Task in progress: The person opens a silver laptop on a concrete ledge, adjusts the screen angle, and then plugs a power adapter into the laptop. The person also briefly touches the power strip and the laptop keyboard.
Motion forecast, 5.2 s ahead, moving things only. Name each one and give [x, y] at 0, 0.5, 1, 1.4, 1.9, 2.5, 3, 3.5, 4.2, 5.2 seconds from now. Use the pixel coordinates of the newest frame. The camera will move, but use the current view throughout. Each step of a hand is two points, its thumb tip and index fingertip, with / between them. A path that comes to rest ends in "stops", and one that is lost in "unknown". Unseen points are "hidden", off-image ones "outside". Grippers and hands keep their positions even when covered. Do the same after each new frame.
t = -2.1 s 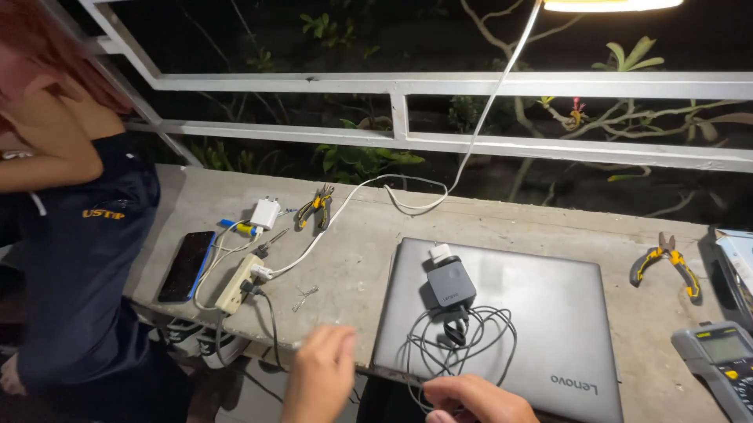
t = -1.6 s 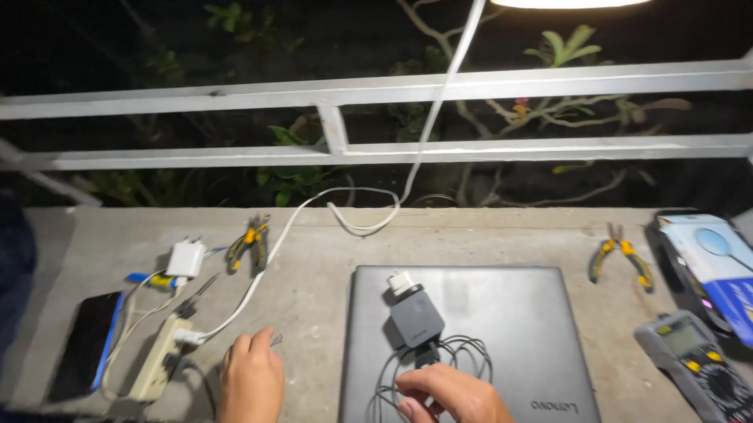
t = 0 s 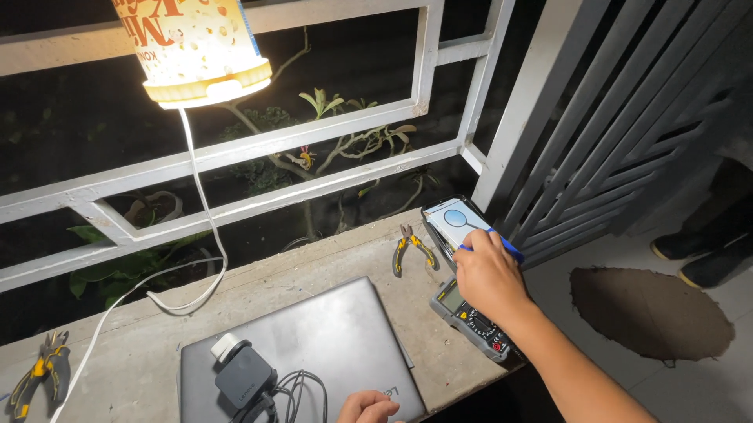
silver Lenovo laptop: [300, 370] [300, 370] [300, 370] [300, 370] [300, 370] [300, 370] [300, 370] [300, 370] [291, 313] [286, 286]
black laptop power adapter with cable: [245, 376] [245, 376] [245, 376] [232, 370] outside outside stops
right hand: [468, 264]/[463, 268] [415, 323]/[410, 317] [264, 388]/[250, 375] [220, 405]/[225, 341] outside outside/[208, 415] outside outside [271, 345]/[243, 336] [255, 302]/[258, 266]

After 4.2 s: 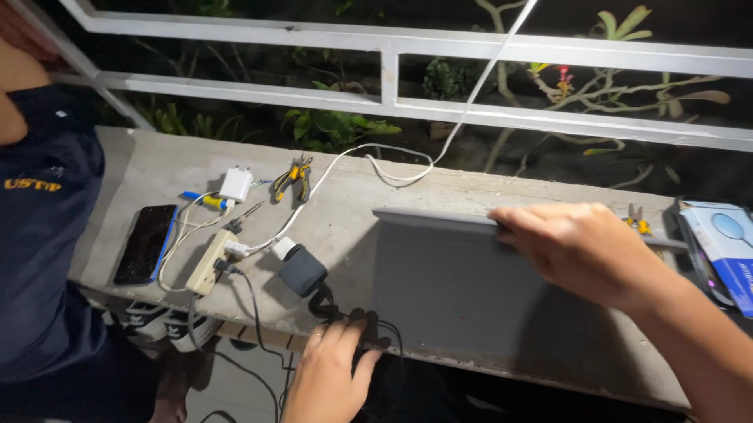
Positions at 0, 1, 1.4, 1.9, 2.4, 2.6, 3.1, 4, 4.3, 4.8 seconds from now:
silver Lenovo laptop: [518, 227] [519, 201] [529, 260] [517, 304] [512, 295] [514, 288] [526, 243] [501, 304] stops
left hand: [374, 351]/[368, 320] [475, 357]/[472, 323] [496, 344]/[495, 305] [510, 362]/[501, 330] [500, 366]/[498, 325] [487, 366]/[488, 333] [479, 314]/[473, 288] [475, 346]/[468, 386] [480, 348]/[486, 346] [484, 353]/[474, 302]
right hand: [517, 243]/[496, 222] [517, 199]/[532, 168] [600, 213]/[585, 211] [549, 263]/[528, 258] [555, 255]/[541, 248] [562, 249]/[548, 252] [594, 234]/[606, 203] [493, 363]/[489, 335] [502, 343]/[501, 326] [517, 292]/[522, 284]

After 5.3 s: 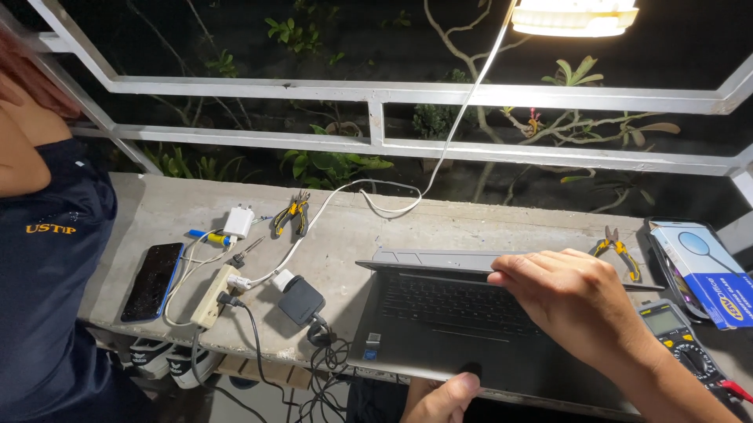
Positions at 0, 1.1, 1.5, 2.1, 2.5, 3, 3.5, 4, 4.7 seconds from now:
silver Lenovo laptop: [476, 308] [483, 304] [482, 303] [461, 291] [462, 286] [438, 271] [468, 266] [465, 254] [478, 230]
left hand: [470, 382]/[471, 381] [473, 387]/[485, 397] [456, 373]/[472, 385] [355, 307]/[382, 291] [346, 290]/[362, 261] [329, 283]/[350, 254] [340, 281]/[353, 251] [376, 294]/[436, 279] [437, 306]/[478, 298]
right hand: [495, 280]/[502, 275] [497, 237]/[507, 243] [494, 242]/[514, 244] [568, 271]/[580, 288] [576, 256]/[567, 275] [572, 281]/[533, 271] [670, 282]/[602, 256] [692, 251]/[608, 202] [615, 186]/[550, 163]

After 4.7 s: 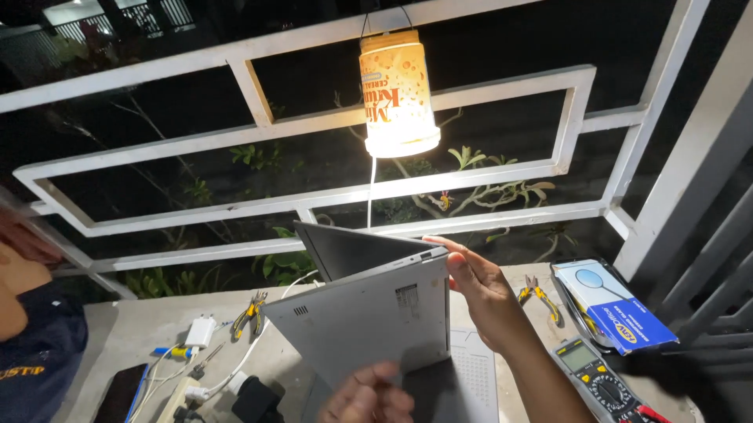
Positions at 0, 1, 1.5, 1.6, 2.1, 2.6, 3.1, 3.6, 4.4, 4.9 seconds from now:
silver Lenovo laptop: [371, 305] [393, 317] [397, 317] [400, 321] [397, 316] [401, 314] [401, 302] [391, 309] [389, 310] [385, 317]
left hand: [357, 380]/[395, 365] [444, 277]/[434, 266] [458, 308]/[435, 300] [455, 322]/[436, 307] [444, 341]/[431, 319] [446, 334]/[432, 321] [452, 307]/[438, 295] [445, 305]/[437, 288] [441, 316]/[437, 297] [443, 347]/[436, 330]
right hand: [454, 254]/[424, 240] [441, 244]/[425, 254] [443, 246]/[415, 252] [433, 256]/[400, 263] [394, 267]/[392, 280] [397, 262]/[394, 270] [409, 232]/[400, 250] [422, 222]/[405, 245] [421, 220]/[416, 247] [412, 245]/[394, 255]

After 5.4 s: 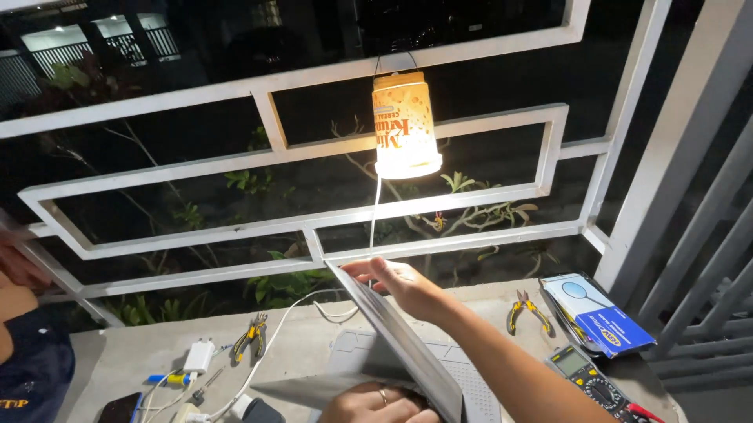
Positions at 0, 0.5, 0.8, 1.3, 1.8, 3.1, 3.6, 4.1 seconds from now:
silver Lenovo laptop: [388, 370] [404, 366] [412, 365] [430, 369] [438, 378] outside outside [523, 422]
left hand: [423, 405]/outside [435, 415]/[431, 417] [428, 410]/[431, 418] [458, 403]/[435, 412] [467, 410]/[437, 407] outside outside outside
right hand: [375, 260]/[343, 270] [399, 235]/[379, 250] [414, 232]/[406, 261] [459, 219]/[436, 245] [499, 215]/[471, 244] unknown

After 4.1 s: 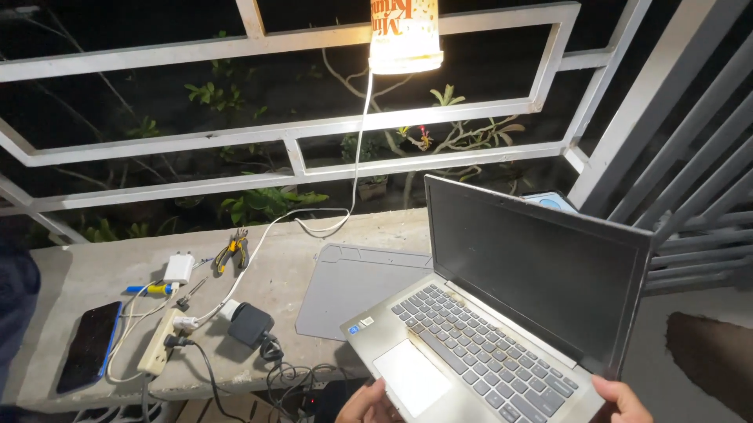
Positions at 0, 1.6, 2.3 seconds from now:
silver Lenovo laptop: [494, 317] [410, 271] [410, 270]
left hand: [395, 412]/[383, 387] [390, 366]/[379, 350] [409, 379]/[396, 363]
right hand: [593, 404]/[590, 381] [466, 268]/[479, 276] [408, 383]/[394, 341]

